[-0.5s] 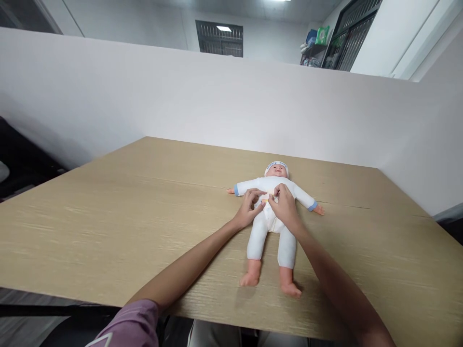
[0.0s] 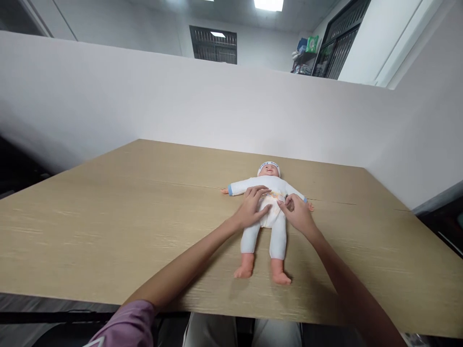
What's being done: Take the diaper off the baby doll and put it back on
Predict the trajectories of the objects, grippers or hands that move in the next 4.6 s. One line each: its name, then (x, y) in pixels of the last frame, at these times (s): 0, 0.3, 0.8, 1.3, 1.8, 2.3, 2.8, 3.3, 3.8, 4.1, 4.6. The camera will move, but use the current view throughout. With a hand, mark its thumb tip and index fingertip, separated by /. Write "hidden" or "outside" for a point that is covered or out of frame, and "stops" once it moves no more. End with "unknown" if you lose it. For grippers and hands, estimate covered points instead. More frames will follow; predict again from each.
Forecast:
left hand: (269, 205)/(272, 193) (278, 205)/(278, 192) (278, 208)/(277, 194) (277, 206)/(275, 191) (262, 234)/(258, 235) (261, 228)/(257, 230) (261, 224)/(260, 226) (261, 223)/(257, 221) (260, 221)/(253, 216) (262, 220)/(260, 219) (261, 218)/(257, 220)
right hand: (279, 201)/(286, 205) (280, 194)/(284, 203) (276, 194)/(280, 201) (279, 212)/(275, 196) (275, 232)/(274, 232) (270, 231)/(270, 231) (270, 234)/(269, 227) (270, 230)/(273, 225) (276, 222)/(278, 223) (273, 224)/(274, 226) (275, 222)/(276, 226)

